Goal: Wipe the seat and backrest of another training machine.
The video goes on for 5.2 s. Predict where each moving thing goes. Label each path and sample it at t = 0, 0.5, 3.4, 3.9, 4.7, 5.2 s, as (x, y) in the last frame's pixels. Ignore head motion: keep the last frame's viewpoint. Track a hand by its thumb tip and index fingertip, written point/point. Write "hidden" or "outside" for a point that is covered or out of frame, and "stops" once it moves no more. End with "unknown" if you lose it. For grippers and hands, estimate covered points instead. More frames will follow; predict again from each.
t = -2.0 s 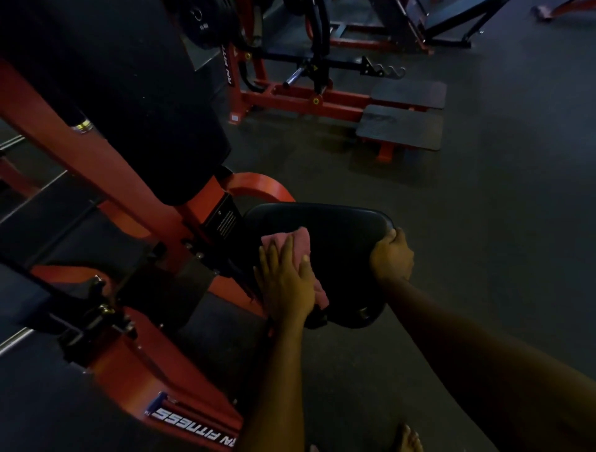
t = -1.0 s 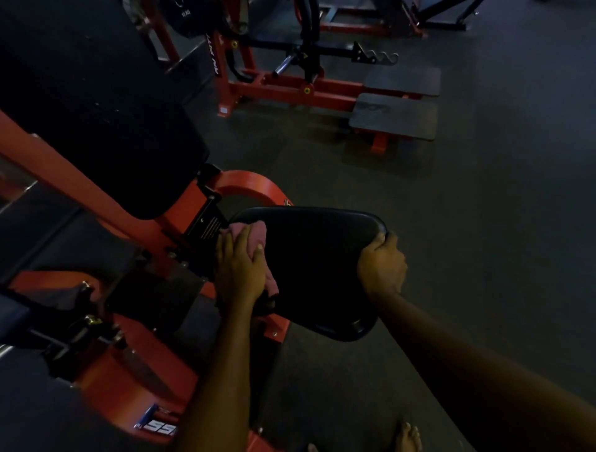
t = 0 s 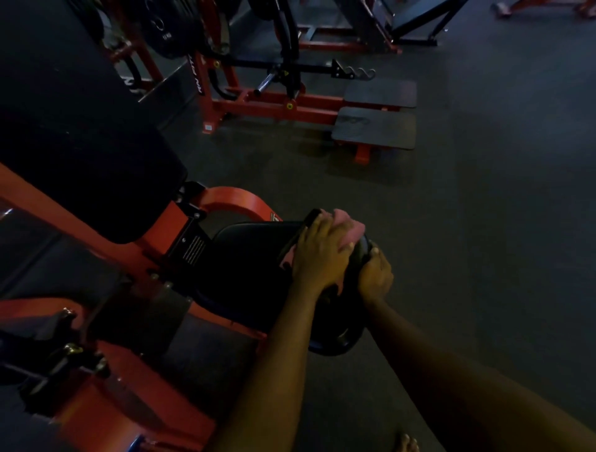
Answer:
pink and black cleaning cloth: (328, 244) (247, 246) (230, 296) (223, 271) (267, 229) (262, 231)
left hand: (348, 243)/(346, 217) (246, 236)/(237, 222) (221, 291)/(200, 277) (221, 261)/(206, 242) (274, 214)/(283, 222) (275, 218)/(271, 226)
right hand: (377, 250)/(370, 244) (374, 248)/(374, 242) (364, 243)/(369, 242) stops

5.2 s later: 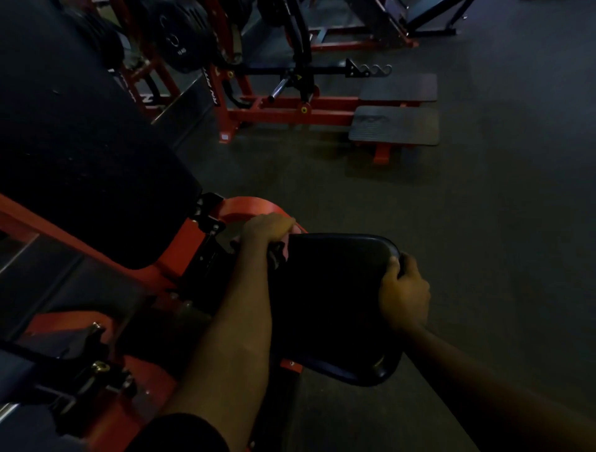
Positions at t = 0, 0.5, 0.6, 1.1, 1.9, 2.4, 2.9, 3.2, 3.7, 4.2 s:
pink and black cleaning cloth: (283, 246) (306, 245) (322, 248) (339, 249) (346, 244) (350, 241) (354, 243) (370, 245) (383, 252) (402, 300)
left hand: (296, 231)/(292, 240) (314, 224)/(316, 238) (332, 245)/(341, 235) (350, 249)/(355, 240) (321, 205)/(315, 195) (299, 236)/(303, 230) (302, 239)/(305, 230) (302, 238)/(305, 233) (305, 239)/(306, 233) (345, 237)/(345, 235)
right hand: (395, 255)/(395, 253) (399, 255)/(395, 250) (397, 256)/(395, 251) (402, 256)/(396, 250) (405, 220)/(412, 219) (327, 224)/(344, 227) (343, 227)/(350, 234) (362, 230)/(366, 223) (372, 225)/(371, 236) (381, 301)/(413, 264)

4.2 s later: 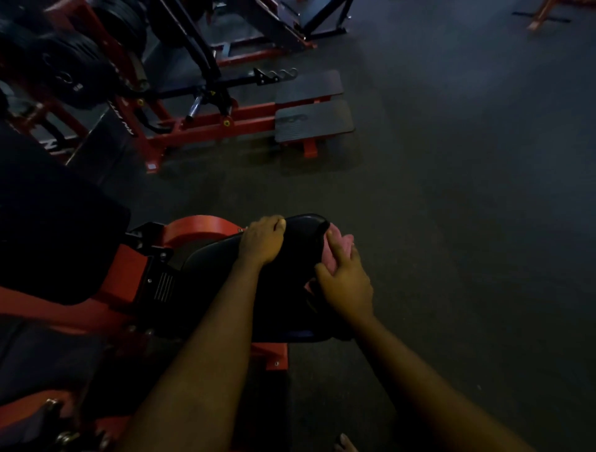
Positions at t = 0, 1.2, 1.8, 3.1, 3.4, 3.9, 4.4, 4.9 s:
pink and black cleaning cloth: (333, 256) (311, 214) (118, 140) outside outside outside outside outside
left hand: (279, 222)/(280, 221) (235, 200)/(241, 197) outside outside outside outside outside outside
right hand: (318, 263)/(334, 225) (310, 210)/(315, 192) (130, 158)/(91, 84) outside outside outside outside outside

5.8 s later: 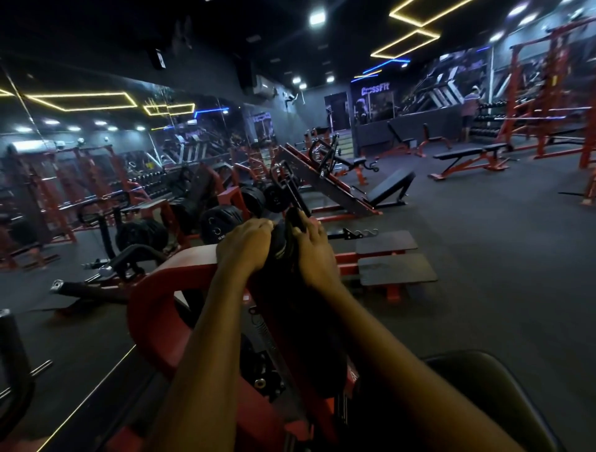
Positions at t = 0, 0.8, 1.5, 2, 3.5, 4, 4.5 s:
pink and black cleaning cloth: (296, 233) (322, 258) (312, 245) (316, 243) (317, 252) (318, 255) (328, 277)
right hand: (294, 225)/(297, 206) (316, 259)/(317, 241) (314, 236)/(309, 224) (311, 242)/(314, 224) (315, 252)/(316, 231) (314, 260)/(321, 234) (328, 281)/(331, 259)

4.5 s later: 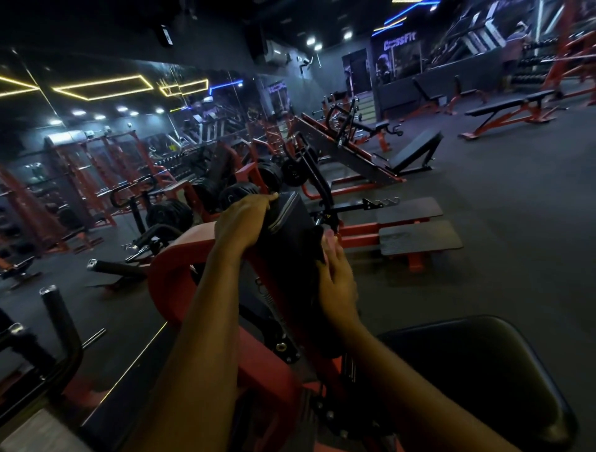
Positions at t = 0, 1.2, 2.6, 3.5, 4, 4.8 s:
pink and black cleaning cloth: (325, 247) (345, 285) (344, 284) (354, 307) (355, 312) (350, 292)
right hand: (324, 251)/(328, 229) (351, 267)/(346, 275) (351, 271)/(342, 277) (352, 311)/(353, 298) (353, 313)/(347, 307) (350, 286)/(349, 297)

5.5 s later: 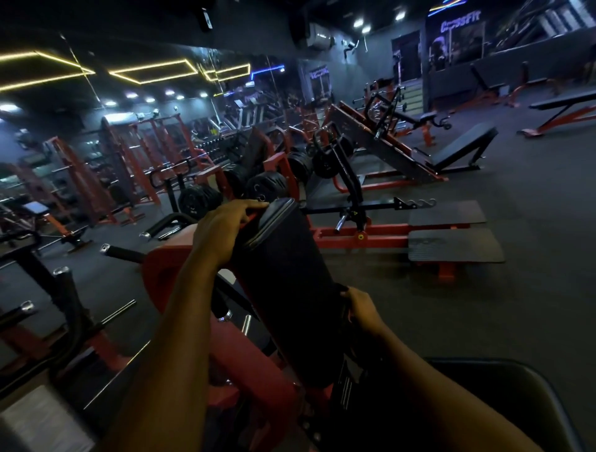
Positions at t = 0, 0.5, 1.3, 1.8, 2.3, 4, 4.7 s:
pink and black cleaning cloth: (348, 315) (333, 270) (332, 265) (296, 205) (288, 220) hidden (254, 294)
left hand: (246, 213)/(268, 204) (245, 212)/(257, 189) (245, 208)/(256, 197) (233, 196)/(236, 185) (220, 212)/(238, 207) unknown
right hand: (344, 293)/(335, 301) (324, 251)/(315, 258) (323, 246)/(317, 255) (286, 175)/(291, 189) (265, 199)/(280, 203) unknown

